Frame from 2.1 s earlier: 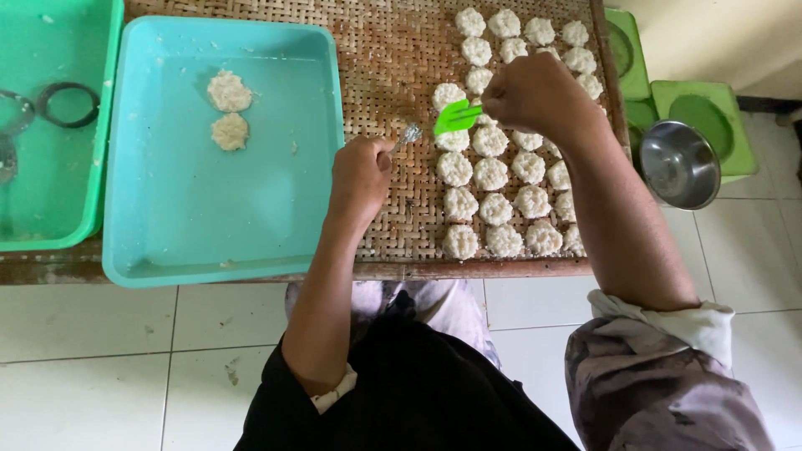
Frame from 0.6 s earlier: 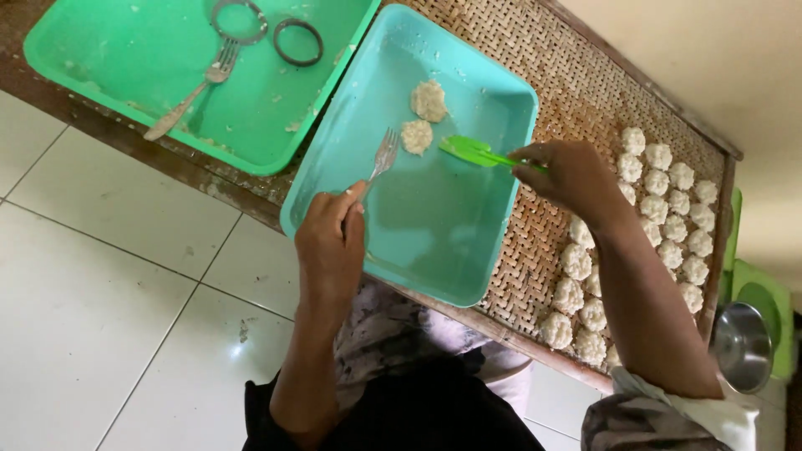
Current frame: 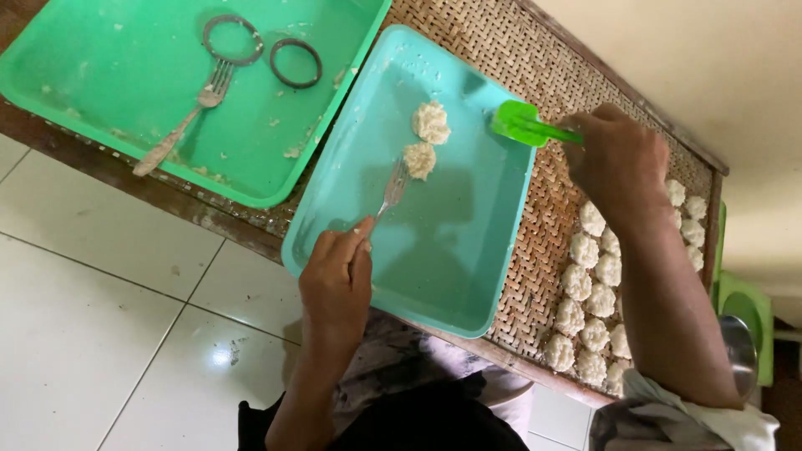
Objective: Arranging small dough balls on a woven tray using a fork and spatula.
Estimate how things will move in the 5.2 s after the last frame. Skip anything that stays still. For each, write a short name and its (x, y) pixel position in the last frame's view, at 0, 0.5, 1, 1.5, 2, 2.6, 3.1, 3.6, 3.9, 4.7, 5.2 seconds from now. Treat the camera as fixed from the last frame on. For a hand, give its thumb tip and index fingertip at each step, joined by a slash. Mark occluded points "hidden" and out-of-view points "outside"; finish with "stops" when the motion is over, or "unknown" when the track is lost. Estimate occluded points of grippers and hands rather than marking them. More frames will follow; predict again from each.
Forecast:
metal fork: (383, 208) (385, 214) (387, 216) (382, 225) (305, 224) (286, 221) (294, 223) (298, 231) (306, 233) (358, 207) (401, 164)
green plastic spatula: (544, 129) (498, 122) (446, 85) (440, 62) (405, 105) (372, 224) (420, 246) (443, 279) (406, 238) (479, 178) (473, 172)
left hand: (365, 249)/(371, 222) (370, 253)/(374, 224) (370, 253)/(372, 225) (358, 262)/(360, 236) (302, 264)/(299, 237) (288, 268)/(283, 238) (288, 267)/(282, 237) (297, 274)/(292, 246) (299, 276)/(292, 246) (339, 240)/(346, 214) (388, 186)/(396, 170)
right hand: (567, 133)/(568, 122) (516, 133)/(511, 118) (466, 105)/(460, 80) (473, 70)/(453, 55) (427, 96)/(418, 97) (401, 219)/(379, 211) (440, 244)/(425, 238) (475, 268)/(457, 272) (435, 237)/(421, 237) (502, 191)/(495, 174) (496, 187)/(489, 173)

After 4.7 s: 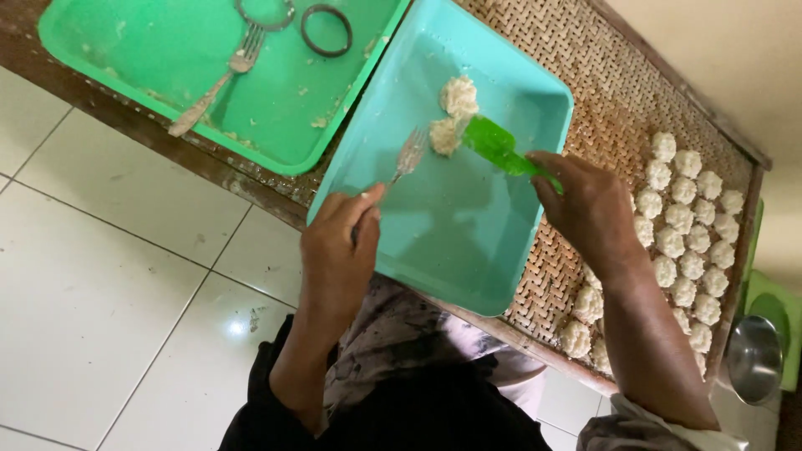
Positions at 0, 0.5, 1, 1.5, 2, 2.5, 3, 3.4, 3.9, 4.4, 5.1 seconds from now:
metal fork: (395, 179) (438, 140) (438, 138) (436, 141) (435, 144) (418, 142) (427, 154) (415, 146) (398, 143) (391, 136) (392, 140)
green plastic spatula: (514, 160) (508, 155) (504, 155) (501, 149) (505, 146) (499, 145) (494, 144) (498, 135) (496, 121) (471, 115) (475, 121)
left hand: (373, 211)/(382, 186) (424, 161)/(432, 146) (421, 157)/(430, 145) (419, 163)/(426, 151) (418, 164)/(425, 151) (401, 163)/(409, 149) (410, 173)/(417, 160) (400, 166)/(407, 152) (379, 163)/(387, 150) (375, 165)/(380, 146) (374, 167)/(379, 150)
right hand: (536, 176)/(530, 158) (529, 171)/(524, 157) (525, 171)/(520, 154) (523, 168)/(517, 151) (528, 166)/(520, 149) (524, 164)/(514, 147) (521, 161)/(510, 146) (521, 153)/(510, 139) (525, 137)/(512, 124) (509, 109)/(492, 109) (519, 130)/(483, 121)

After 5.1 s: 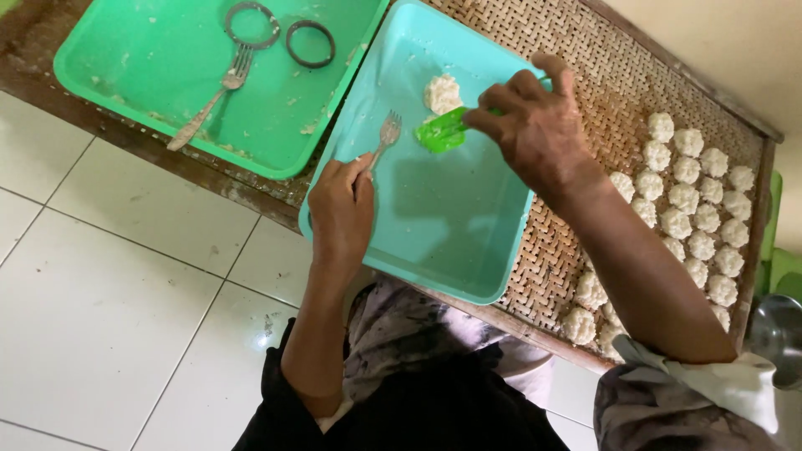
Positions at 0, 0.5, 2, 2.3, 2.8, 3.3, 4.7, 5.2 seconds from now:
metal fork: (380, 150) (381, 153) (381, 153) (372, 147) (331, 104) (459, 114) (614, 168) (609, 168)
green plastic spatula: (459, 123) (475, 121) (488, 130) (461, 136) (421, 158) (613, 146) (634, 183) (664, 188)
small white dough ball: (432, 133) (432, 133) (432, 132) (412, 136) (364, 151) (583, 102) (637, 158) (641, 160)
left hand: (365, 177)/(369, 161) (368, 180)/(370, 163) (370, 179)/(371, 161) (365, 176)/(363, 157) (326, 149)/(321, 116) (435, 153)/(446, 123) (592, 177)/(599, 174) (595, 177)/(600, 175)
right hand: (503, 127)/(466, 122) (497, 114)/(495, 116) (512, 124)/(511, 118) (475, 125)/(473, 120) (434, 158)/(426, 155) (636, 156)/(625, 137) (648, 191)/(649, 204) (682, 202)/(674, 204)

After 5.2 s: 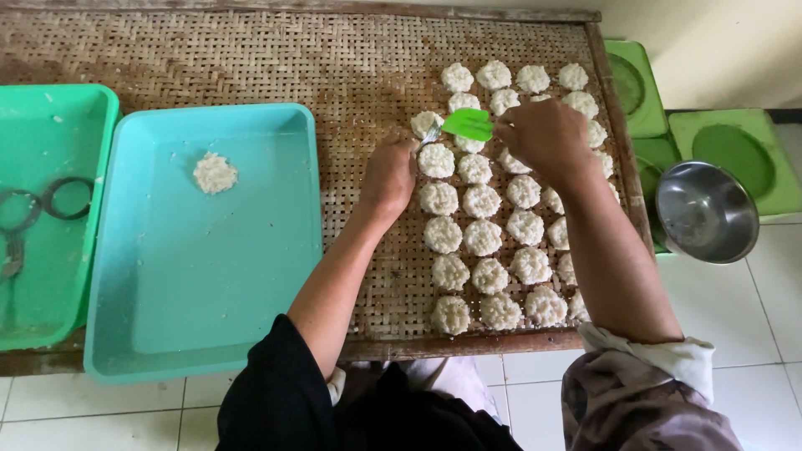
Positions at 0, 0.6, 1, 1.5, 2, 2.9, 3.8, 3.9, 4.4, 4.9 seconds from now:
metal fork: (421, 143) (405, 143) (397, 140) (394, 143) (394, 141) (397, 136) (397, 133) (398, 133) (397, 139) (376, 156)
green plastic spatula: (485, 128) (478, 120) (478, 121) (478, 127) (474, 124) (465, 116) (485, 106) (486, 109) stops
left hand: (413, 159)/(420, 152) (395, 158)/(400, 148) (384, 156)/(391, 146) (386, 158)/(391, 148) (382, 156)/(389, 146) (389, 153)/(393, 143) (387, 149)/(391, 138) (385, 150)/(391, 139) (389, 155)/(395, 145) (369, 172)/(375, 162)
right hand: (504, 132)/(508, 134) (493, 130)/(492, 120) (506, 125)/(501, 118) (504, 115)/(499, 116) (497, 114)/(498, 116) (487, 112)/(483, 107) (513, 104)/(504, 97) (513, 108)/(504, 100) (510, 119)/(503, 114) (513, 106)/(500, 100)

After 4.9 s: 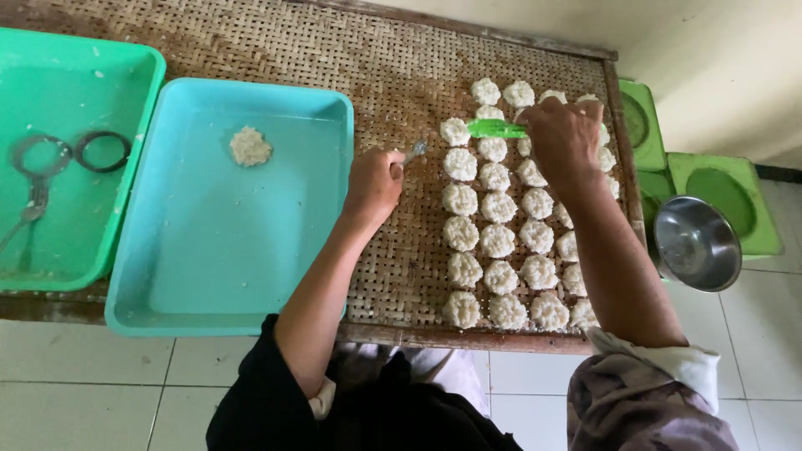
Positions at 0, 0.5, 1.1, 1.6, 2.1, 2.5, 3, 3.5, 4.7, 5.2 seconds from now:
metal fork: (409, 157) (390, 190) (403, 184) (407, 181) (407, 181) (404, 176) stops
green plastic spatula: (510, 130) (487, 136) (495, 131) (498, 133) (504, 122) (509, 119) (496, 116) (486, 112) (476, 114) (488, 112)
left hand: (401, 170)/(406, 162) (383, 204)/(388, 193) (393, 200)/(397, 187) (397, 195)/(402, 184) (398, 196)/(403, 185) (390, 195)/(395, 179) stops
right hand: (539, 127)/(529, 120) (515, 130)/(506, 127) (523, 126)/(518, 124) (522, 130)/(517, 125) (530, 116)/(522, 114) (539, 103)/(525, 110) (515, 101)/(508, 99) (515, 95)/(515, 100) (501, 106)/(483, 104) (516, 93)/(499, 94)

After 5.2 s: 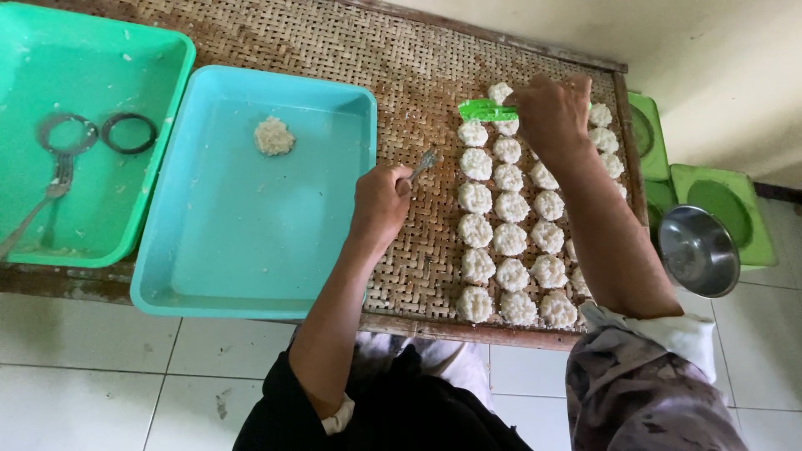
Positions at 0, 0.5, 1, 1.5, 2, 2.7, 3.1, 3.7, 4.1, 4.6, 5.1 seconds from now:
green plastic spatula: (503, 113) (506, 128) (523, 127) (503, 129) (516, 123) (529, 116) (518, 135) (510, 135) (509, 132) (524, 125) (542, 120)
right hand: (532, 95)/(515, 95) (541, 123)/(531, 120) (553, 112)/(542, 122) (526, 114)/(517, 118) (542, 106)/(528, 113) (562, 105)/(540, 101) (544, 117)/(535, 122) (537, 122)/(526, 121) (537, 118)/(519, 118) (555, 112)/(537, 110) (570, 106)/(559, 105)

